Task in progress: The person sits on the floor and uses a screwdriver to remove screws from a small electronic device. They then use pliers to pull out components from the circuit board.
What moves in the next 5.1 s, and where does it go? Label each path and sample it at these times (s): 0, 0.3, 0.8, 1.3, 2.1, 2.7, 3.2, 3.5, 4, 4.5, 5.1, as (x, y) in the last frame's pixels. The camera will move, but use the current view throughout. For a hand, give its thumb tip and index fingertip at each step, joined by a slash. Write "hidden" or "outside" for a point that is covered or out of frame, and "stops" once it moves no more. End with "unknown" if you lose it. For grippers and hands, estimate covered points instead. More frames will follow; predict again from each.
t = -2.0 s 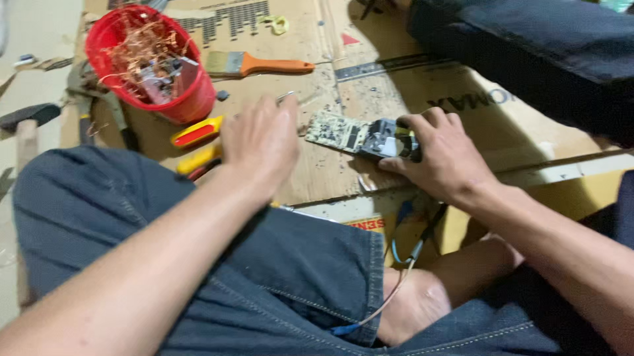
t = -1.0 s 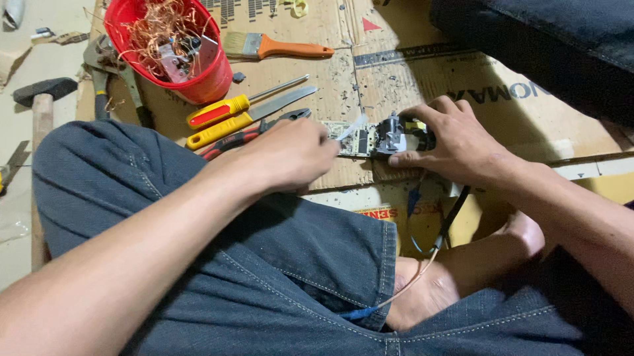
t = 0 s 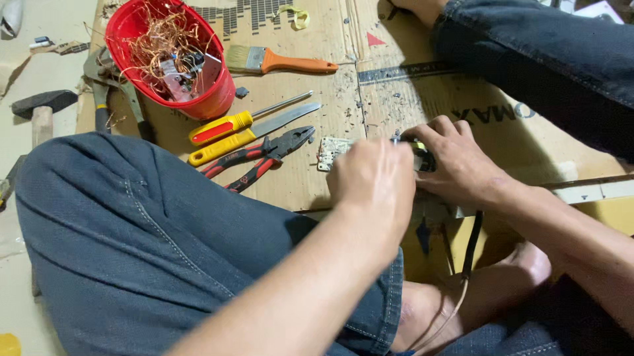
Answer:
circuit board in broken black casing with cable: (337, 154) (376, 153) (355, 158) (398, 154) (388, 143) (382, 143) (385, 147) (387, 148) (390, 142) (391, 152) (373, 156)
amber-handled flathead screwdriver: hidden hidden hidden hidden hidden hidden (375, 148) (375, 148) (376, 146) (377, 145) (354, 145)
left hand: (385, 178)/(387, 182) (393, 180)/(383, 179) (441, 144)/(436, 138) (360, 164)/(364, 165) (374, 171)/(374, 173) (382, 164)/(389, 165) (361, 167)/(371, 166) (349, 160)/(365, 154) (377, 156)/(375, 156) (369, 161)/(370, 171) (340, 154)/(352, 158)
right hand: (402, 181)/(407, 138) (411, 181)/(412, 137) (411, 174)/(409, 161) (395, 177)/(412, 135) (401, 172)/(413, 134) (399, 171)/(412, 133) (391, 174)/(409, 132) (389, 173)/(409, 133) (394, 166)/(411, 132) (392, 175)/(407, 135) (377, 147)/(394, 133)

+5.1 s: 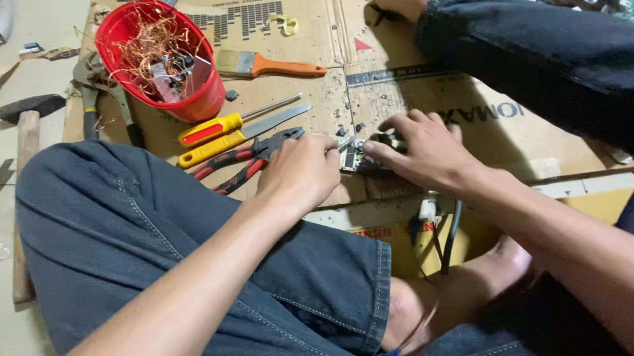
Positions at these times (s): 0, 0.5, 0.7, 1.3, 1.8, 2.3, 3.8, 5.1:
circuit board in broken black casing with cable: (361, 156) (365, 151) (366, 153) (363, 144) (357, 135) (353, 133) (354, 129) (352, 140)
amber-handled flathead screwdriver: (342, 145) (347, 168) (346, 168) (348, 154) hidden hidden (307, 151) hidden
left hand: (327, 153)/(340, 158) (331, 173)/(340, 171) (334, 167)/(342, 177) (332, 161)/(346, 164) (344, 177)/(347, 187) (368, 183)/(372, 187) (302, 162)/(310, 152) (345, 170)/(347, 176)
right hand: (364, 147)/(380, 134) (371, 174)/(395, 132) (382, 180)/(390, 134) (376, 175)/(397, 135) (381, 179)/(395, 148) (397, 173)/(400, 146) (361, 151)/(367, 140) (365, 193)/(390, 156)

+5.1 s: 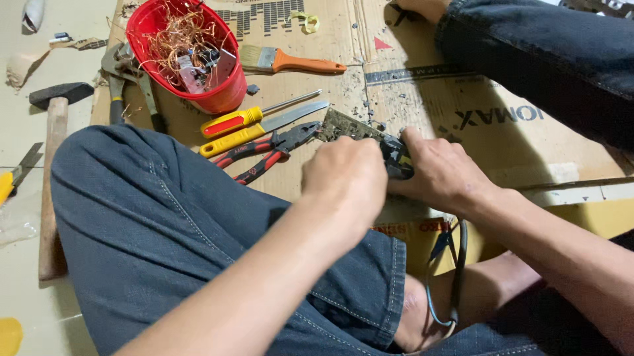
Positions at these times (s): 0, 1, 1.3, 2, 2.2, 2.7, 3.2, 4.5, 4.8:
circuit board in broken black casing with cable: (369, 136) (369, 147) (371, 143) (372, 144) (373, 144) (381, 143) (377, 147) (372, 143) (372, 142)
amber-handled flathead screwdriver: hidden hidden (365, 171) (364, 168) (366, 168) (350, 158) (334, 148) (352, 168) (351, 165)
left hand: (363, 165)/(364, 171) (355, 183)/(371, 188) (359, 187)/(364, 188) (346, 183)/(356, 197) (361, 175)/(373, 190) (362, 165)/(355, 162) (333, 153)/(340, 163) (336, 173)/(350, 170) (334, 173)/(350, 166)
right hand: (380, 189)/(406, 154) (382, 178)/(412, 159) (384, 178)/(412, 154) (382, 180)/(409, 155) (383, 181)/(412, 156) (380, 183)/(406, 155) (388, 179)/(405, 130) (386, 178)/(414, 141) (385, 178)/(412, 138)

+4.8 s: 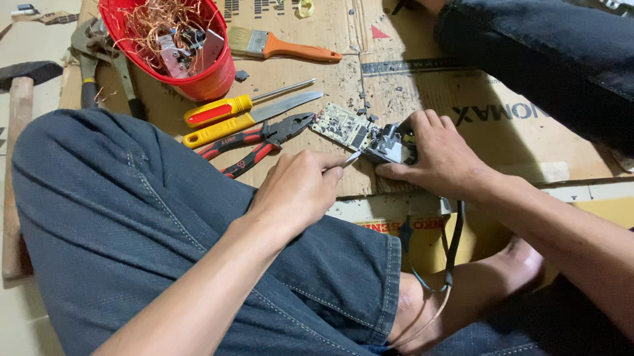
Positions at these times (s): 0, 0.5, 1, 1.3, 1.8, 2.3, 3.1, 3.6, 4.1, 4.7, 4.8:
circuit board in broken black casing with cable: (368, 136) (367, 137) (367, 151) (366, 152) (365, 146) (353, 145) (374, 136) (367, 151) stops
amber-handled flathead screwdriver: (348, 161) (357, 155) (354, 167) (352, 170) (330, 176) (332, 157) (343, 176) (342, 173) (355, 169) (355, 170) (357, 174)
left hand: (330, 169)/(346, 162) (345, 163)/(358, 155) (336, 171)/(349, 170) (336, 175)/(348, 172) (341, 157)/(346, 154) (331, 165)/(336, 160) (332, 185)/(348, 172) (332, 173)/(341, 170) (338, 187)/(351, 180) (338, 200)/(344, 174) (337, 202)/(344, 179)
right hand: (381, 173)/(408, 132) (383, 173)/(407, 132) (388, 188)/(399, 135) (386, 189)/(399, 137) (370, 170)/(390, 129) (367, 166)/(371, 153) (388, 161)/(418, 119) (385, 187)/(397, 133) stops

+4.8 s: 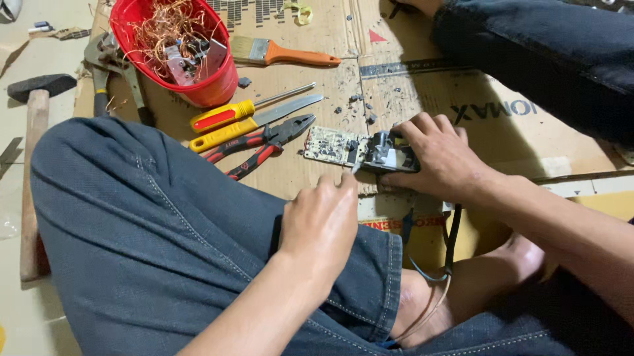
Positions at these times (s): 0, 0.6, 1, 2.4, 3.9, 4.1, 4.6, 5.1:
circuit board in broken black casing with cable: (364, 150) (359, 154) (418, 118) (415, 132) (421, 142) (420, 146) (411, 148) (413, 149)
amber-handled flathead screwdriver: (354, 170) (336, 148) (350, 154) stops
yellow and red screwdriver: (243, 109) (243, 109) (243, 109) (382, 154) (358, 172) (319, 140) (293, 145) (301, 141)
left hand: (335, 198)/(343, 177) (321, 177)/(330, 170) (283, 137)/(283, 129) (358, 189)/(369, 174) (353, 183)/(361, 159) (312, 159)/(320, 132) (329, 187)/(320, 166) (290, 162)/(283, 144)
right hand: (383, 182)/(394, 133) (367, 176)/(380, 136) (402, 141)/(427, 110) (401, 132)/(416, 122) (400, 142)/(411, 135) (416, 125)/(410, 125) (403, 153)/(428, 141) (385, 164)/(409, 128)

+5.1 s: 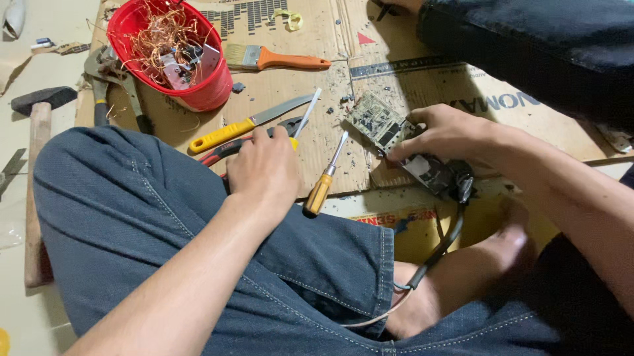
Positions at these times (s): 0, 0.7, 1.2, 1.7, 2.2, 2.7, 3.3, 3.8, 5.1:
circuit board in broken black casing with cable: (404, 145) (410, 141) (407, 143) (405, 148) (412, 146) (412, 141) (391, 118) (378, 138) (369, 149)
amber-handled flathead screwdriver: (326, 178) (326, 178) (326, 178) (326, 178) (326, 178) (326, 178) (335, 145) (329, 151) hidden
yellow and red screwdriver: (294, 141) (354, 187) (374, 162) (366, 171) (334, 192) (288, 132) (298, 141) stops
left hand: (285, 162)/(277, 146) (345, 202)/(357, 175) (347, 189)/(364, 178) (365, 184)/(369, 179) (342, 161)/(341, 160) (288, 144)/(289, 121) (331, 186)/(332, 165) (321, 175)/(324, 160) (356, 178)/(362, 172)
right hand: (376, 161)/(400, 126) (374, 164)/(404, 130) (372, 175)/(390, 148) (383, 164)/(404, 121) (392, 154)/(417, 137) (387, 153)/(427, 131) (404, 143)/(414, 122) (394, 131)/(411, 125) (380, 179)/(388, 134)

